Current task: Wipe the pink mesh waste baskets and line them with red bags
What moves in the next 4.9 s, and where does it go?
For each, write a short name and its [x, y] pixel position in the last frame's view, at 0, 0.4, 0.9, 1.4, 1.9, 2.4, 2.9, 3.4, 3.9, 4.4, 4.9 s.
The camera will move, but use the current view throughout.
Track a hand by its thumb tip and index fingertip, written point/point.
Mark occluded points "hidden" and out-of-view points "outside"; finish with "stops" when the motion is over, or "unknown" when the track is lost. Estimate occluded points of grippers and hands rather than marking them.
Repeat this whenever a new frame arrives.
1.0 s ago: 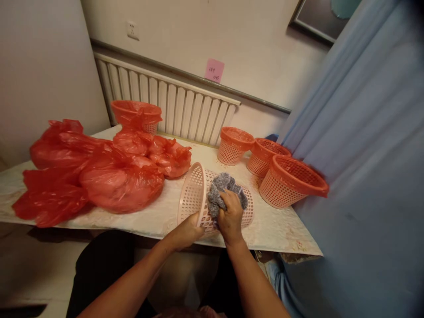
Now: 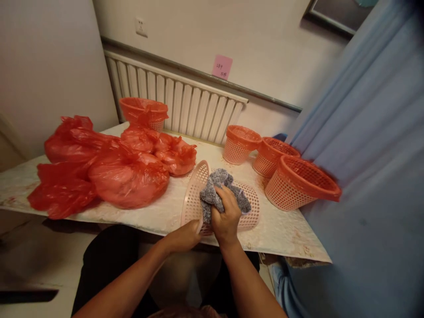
pale pink mesh waste basket: [218, 201] [216, 196] [222, 193] [222, 190] [221, 192] [221, 193] [220, 195] [224, 196] stops
grey cleaning cloth: [222, 192] [218, 191] [225, 192] [249, 200] [223, 184] [223, 188] [257, 203] [224, 189] [222, 194] [259, 211] [224, 190]
left hand: [206, 237]/[221, 233] [207, 230]/[216, 220] [206, 226]/[216, 219] [209, 222]/[221, 211] [207, 228]/[222, 219] [217, 213]/[221, 202] [210, 224]/[222, 209] [210, 230]/[226, 219] [215, 222]/[223, 213] [211, 226]/[225, 210] [216, 224]/[223, 218]
right hand: [218, 204]/[213, 188] [208, 210]/[209, 187] [224, 210]/[214, 195] [246, 216]/[247, 200] [217, 197]/[214, 181] [219, 203]/[213, 186] [260, 208]/[260, 197] [222, 197]/[216, 182] [220, 209]/[214, 192] [262, 214]/[263, 203] [222, 201]/[219, 185]

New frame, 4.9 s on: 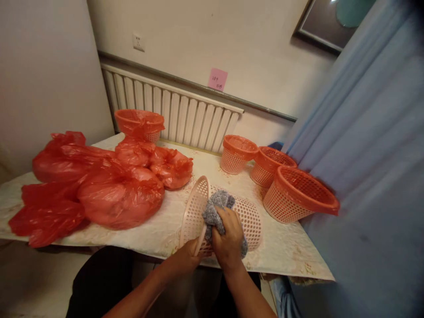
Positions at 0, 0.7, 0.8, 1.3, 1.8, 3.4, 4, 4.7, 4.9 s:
grey cleaning cloth: [221, 213] [228, 209] [240, 211] [239, 223] [221, 211] [221, 219] stops
left hand: [213, 251]/[221, 242] [214, 245]/[223, 226] [212, 249]/[224, 229] [213, 252]/[226, 232] [208, 261]/[224, 247] [217, 251]/[221, 249] [216, 254]/[219, 254] stops
right hand: [219, 224]/[215, 207] [231, 220]/[226, 206] [243, 219]/[240, 207] [240, 233]/[240, 219] [222, 217]/[216, 203] [219, 237]/[217, 219] stops

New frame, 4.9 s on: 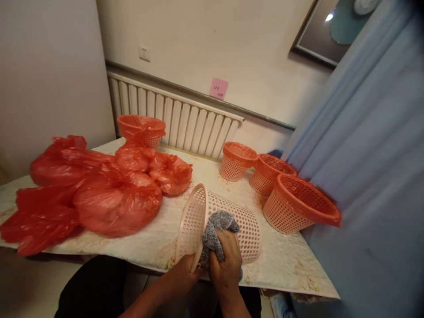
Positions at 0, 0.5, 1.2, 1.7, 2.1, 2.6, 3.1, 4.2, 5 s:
grey cleaning cloth: [219, 231] [219, 230] [243, 219] [221, 232] [231, 211] [215, 226] [253, 242] [243, 223] [219, 216]
left hand: [212, 268]/[217, 268] [211, 267]/[216, 263] [208, 254]/[216, 241] [210, 251]/[217, 239] [203, 268]/[213, 262] [214, 253]/[219, 237] [208, 258]/[219, 243] [209, 267]/[220, 248] [204, 279]/[221, 279]
right hand: [217, 250]/[214, 231] [217, 249]/[214, 231] [242, 234]/[241, 218] [220, 250]/[220, 230] [233, 226]/[229, 209] [219, 246]/[214, 222] [256, 245]/[258, 231] [246, 229]/[242, 216] [222, 233]/[216, 215]

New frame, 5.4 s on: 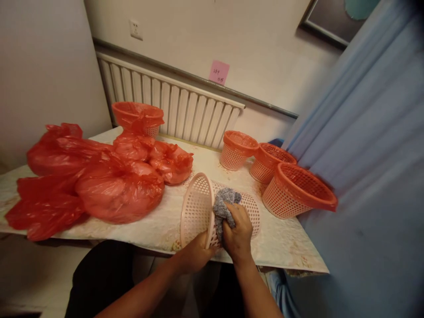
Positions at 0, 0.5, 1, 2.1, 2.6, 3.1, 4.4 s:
pale pink mesh waste basket: [218, 214] [219, 219] [220, 217] [240, 220] [230, 215] [227, 215] [239, 225]
grey cleaning cloth: [225, 206] [255, 231] [240, 226] [243, 260] [206, 230] [210, 244] [214, 227]
left hand: [220, 248]/[227, 234] [217, 261]/[231, 246] [232, 270]/[244, 269] [207, 242]/[207, 250] [206, 245]/[205, 253] [204, 259]/[202, 254] [206, 235]/[202, 240]
right hand: [229, 220]/[223, 204] [259, 231]/[262, 219] [226, 240]/[241, 223] [253, 243]/[255, 237] [206, 240]/[204, 228] [212, 235]/[208, 223] [221, 240]/[214, 226]

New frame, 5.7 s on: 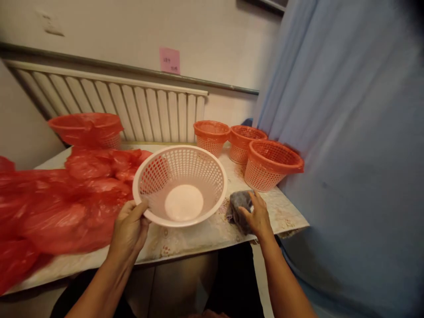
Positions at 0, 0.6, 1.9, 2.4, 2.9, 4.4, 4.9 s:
pale pink mesh waste basket: [181, 186] [178, 194] [174, 195] [176, 194] [177, 194] [177, 199] [177, 199]
grey cleaning cloth: [240, 210] [230, 228] stops
empty red plastic bag: [16, 262] [16, 262] outside outside outside outside outside
left hand: [151, 200]/[145, 204] [133, 205]/[138, 213] [12, 274]/outside unknown
right hand: [242, 205]/[248, 191] [190, 215]/[188, 204] [187, 213]/[187, 204] [188, 212]/[187, 204] [184, 217]/[188, 205] outside/[2, 193] outside

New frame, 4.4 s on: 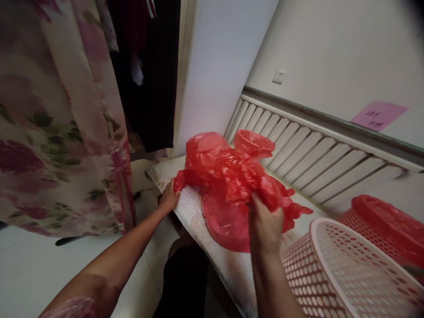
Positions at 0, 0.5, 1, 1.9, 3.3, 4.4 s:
empty red plastic bag: [235, 178] [307, 166] [308, 188] outside outside outside
small bundle of red bags: hidden [202, 187] [197, 191] hidden [233, 223] [233, 223]
right hand: [252, 190]/[258, 182] [312, 198]/[356, 179] [312, 223]/[336, 204] outside outside outside

